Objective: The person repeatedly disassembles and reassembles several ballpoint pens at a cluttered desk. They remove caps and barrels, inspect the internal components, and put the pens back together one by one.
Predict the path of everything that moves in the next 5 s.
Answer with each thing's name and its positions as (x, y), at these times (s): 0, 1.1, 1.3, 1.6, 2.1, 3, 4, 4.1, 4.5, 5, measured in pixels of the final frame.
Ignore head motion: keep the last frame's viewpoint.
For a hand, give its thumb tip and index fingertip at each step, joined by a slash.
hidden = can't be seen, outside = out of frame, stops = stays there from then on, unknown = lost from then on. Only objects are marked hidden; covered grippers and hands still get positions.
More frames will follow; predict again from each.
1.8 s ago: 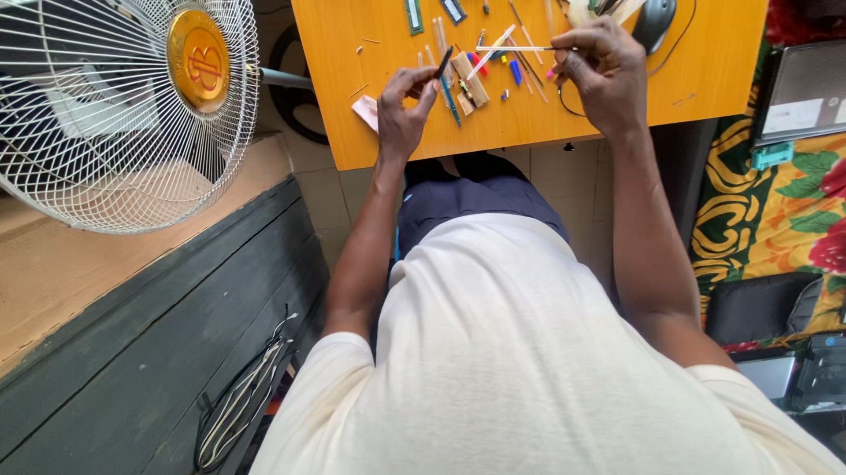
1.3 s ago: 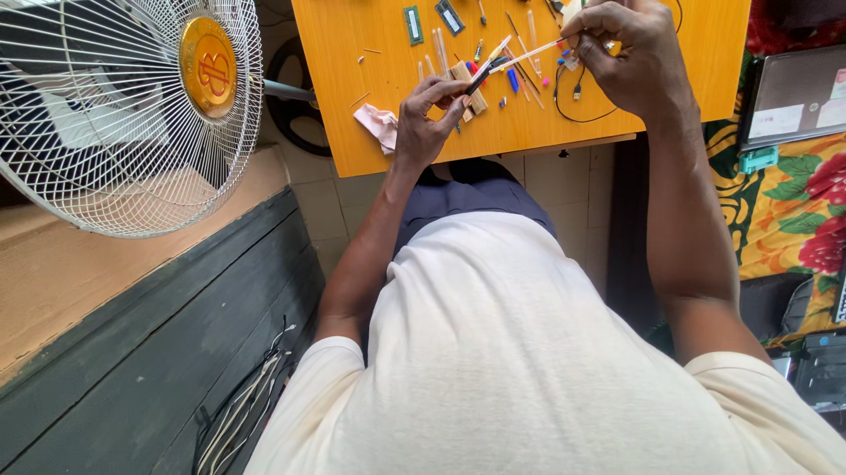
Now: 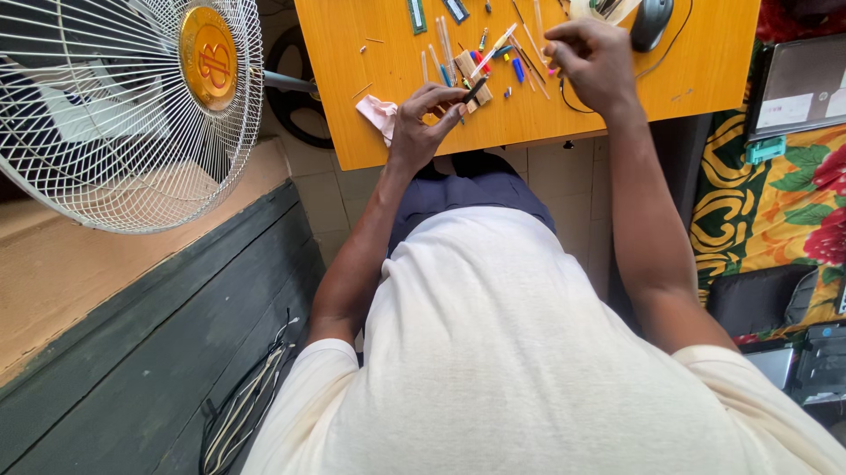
black pen barrel: (472, 91) (439, 94) (437, 93) (430, 103) (420, 107) (417, 110) (421, 103) (425, 103) (428, 108) (451, 109)
folded brown paper: (472, 78) (472, 78) (472, 78) (472, 78) (471, 77) (477, 94) (557, 110) (533, 111) (481, 76) (481, 76)
small metallic pen section: (468, 89) (468, 89) (468, 89) (468, 89) (471, 91) (454, 105) stops
left hand: (464, 109)/(466, 94) (441, 108)/(433, 102) (439, 107)/(433, 101) (432, 113)/(426, 107) (423, 116)/(417, 111) (420, 119)/(415, 114) (423, 112)/(419, 103) (426, 112)/(421, 102) (429, 116)/(424, 107) (449, 117)/(447, 104)
right hand: (551, 44)/(550, 35) (526, 130)/(535, 108) (532, 124)/(539, 105) (534, 104)/(541, 82) (474, 107)/(479, 94) (477, 111)/(482, 110) (548, 129)/(554, 126) (527, 131)/(532, 127) (486, 118)/(488, 106) (489, 91)/(488, 78)

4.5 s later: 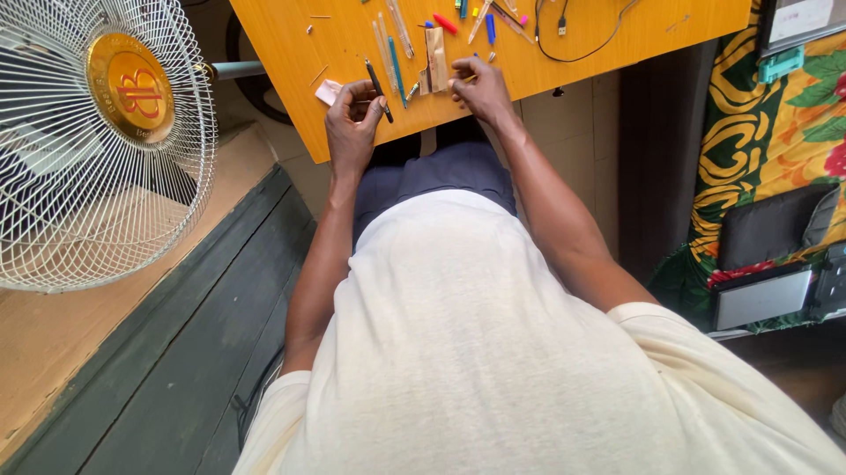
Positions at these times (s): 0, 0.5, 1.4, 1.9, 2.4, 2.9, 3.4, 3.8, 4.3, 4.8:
black pen barrel: (378, 90) (390, 93) (409, 102) (433, 94) (460, 62) outside outside outside outside outside
folded brown paper: (435, 61) (435, 61) (435, 61) (435, 61) (435, 61) (435, 61) (435, 61) (435, 61) (435, 61) (378, 50)
small metallic pen section: (411, 91) (411, 91) (411, 91) (411, 91) (411, 91) (411, 91) (411, 91) (411, 91) (411, 91) (389, 87)
left hand: (382, 98)/(375, 88) (403, 96)/(400, 81) (419, 112)/(418, 97) (428, 107)/(428, 96) (443, 84)/(442, 71) (418, 18)/(417, 5) outside outside (335, 49)/(331, 24) (389, 116)/(379, 71)
right hand: (454, 81)/(456, 66) (445, 59)/(443, 43) (439, 79)/(440, 76) (444, 81)/(454, 90) (461, 66)/(466, 80) (490, 47)/(488, 47) (530, 22)/outside (545, 35)/outside (450, 70)/(445, 43) (390, 92)/(376, 59)

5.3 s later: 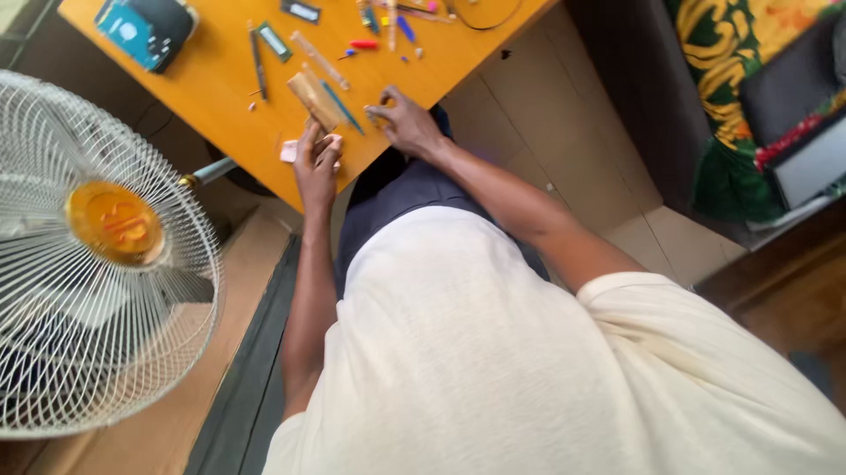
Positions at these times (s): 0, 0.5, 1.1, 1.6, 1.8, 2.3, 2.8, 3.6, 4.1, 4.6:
folded brown paper: (315, 100) (359, 112) (348, 102) (354, 101) (354, 101) (354, 101) (354, 101) (396, 89) (422, 25) (422, 25)
clear pen barrel: (359, 82) (359, 82) (359, 82) (359, 82) (359, 82) (359, 82) (359, 82) (325, 105) (336, 153) (381, 141)
small metallic pen section: (375, 119) (360, 85) (332, 28) stops
red pen cap: (364, 46) (364, 46) (364, 46) (390, 64) (408, 57) stops
dark teal pen grip: (410, 16) (410, 16) (410, 16) (372, 43) stops
left hand: (335, 147)/(318, 128) (366, 145)/(359, 127) (378, 129)/(365, 112) (378, 123)/(369, 108) (379, 125)/(372, 111) (391, 135)/(385, 116) (346, 134)/(339, 118) (332, 101)/(335, 89) (334, 137)/(338, 128) (380, 133)/(384, 123)
right hand: (384, 129)/(368, 113) (403, 84)/(397, 67) (396, 72)/(376, 46) (401, 78)/(384, 56) (422, 78)/(415, 61) (410, 81)/(408, 71) (350, 60)/(360, 53) (379, 52)/(381, 47) (532, 106)/(529, 125) (540, 153)/(537, 167)

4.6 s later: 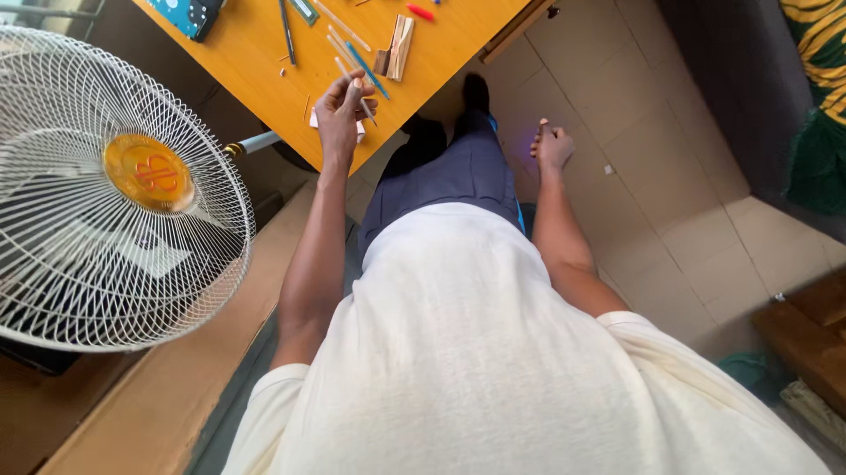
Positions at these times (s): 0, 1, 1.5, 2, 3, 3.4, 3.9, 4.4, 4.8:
clear pen barrel: (354, 90) (407, 104) (406, 123) (423, 146) (399, 134) (340, 34) outside outside outside
teal pen barrel: (368, 71) (368, 71) (368, 71) (368, 71) (368, 71) (368, 71) (368, 71) (368, 71) outside
small metal pen tip: hidden (409, 76) (409, 76) (412, 82) (420, 95) (417, 51) outside outside outside
left hand: (356, 83)/(363, 75) (420, 110)/(423, 104) (425, 128)/(429, 123) (443, 148)/(445, 143) (415, 133)/(415, 122) (367, 55)/(366, 32) outside (374, 5)/(370, 0) (375, 26)/(372, 11)
right hand: (542, 112)/(538, 128) (468, 82)/(469, 79) (444, 91)/(446, 89) (420, 97)/(418, 84) (414, 94)/(406, 89) outside outside outside outside

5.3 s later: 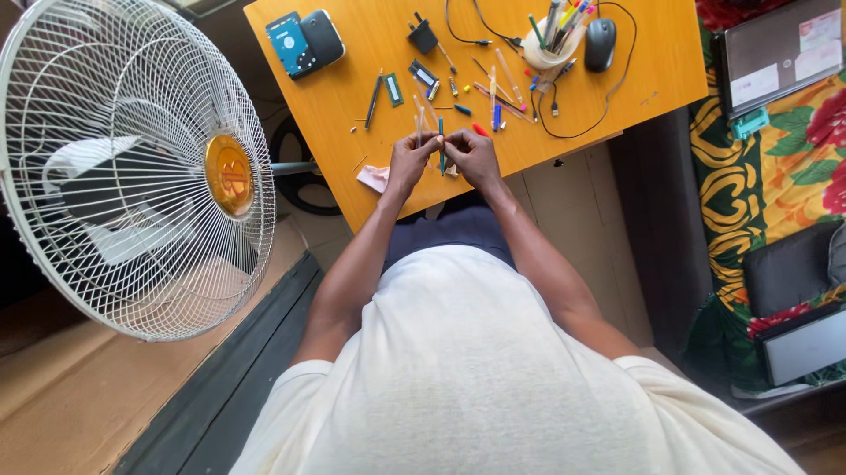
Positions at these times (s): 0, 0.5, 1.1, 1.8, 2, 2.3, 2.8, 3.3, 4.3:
clear pen barrel: (420, 128) (422, 124) (422, 129) (397, 126) (397, 125) (397, 126) (405, 128) (406, 119) (402, 131)
teal pen barrel: (442, 145) (439, 141) (442, 139) (426, 136) (427, 135) (428, 133) (433, 134) (434, 131) (421, 144)
pale ink refill: (509, 77) (509, 77) (503, 65) (491, 45) (479, 56) (456, 58) (452, 75) (448, 85) hidden
left hand: (439, 139)/(440, 137) (447, 128)/(446, 127) (447, 129)/(447, 127) (419, 130)/(425, 127) (419, 131)/(426, 127) (420, 131)/(426, 128) (427, 134)/(430, 129) (429, 128)/(433, 123) (425, 134)/(427, 132)
right hand: (442, 146)/(442, 144) (528, 93)/(528, 88) (477, 50)/(483, 47) (466, 77)/(460, 73) (449, 84)/(443, 82) (436, 89)/(433, 91) (457, 80)/(450, 61) (452, 91)/(446, 90) (493, 135)/(495, 128)

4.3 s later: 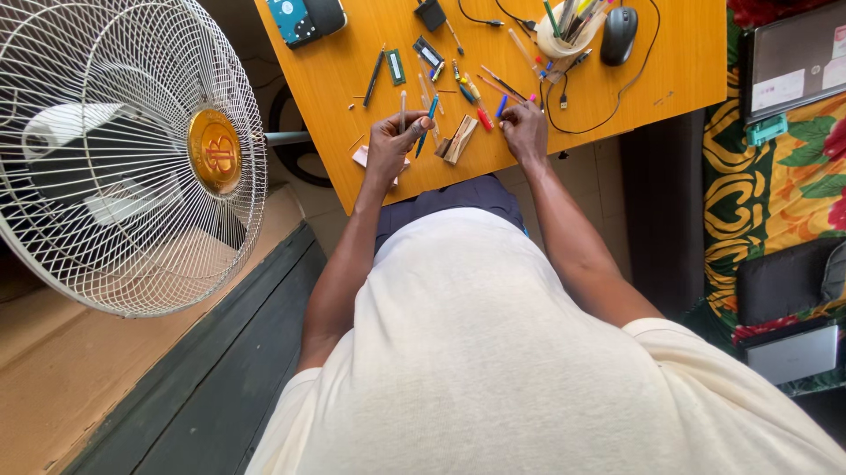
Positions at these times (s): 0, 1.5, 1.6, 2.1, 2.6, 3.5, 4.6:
right hand: (503, 124)/(506, 117) (484, 99)/(487, 98) (485, 96)/(486, 94) (492, 91)/(491, 90) (532, 78)/(534, 70) (544, 68)/(550, 60) (554, 77)/(551, 78)

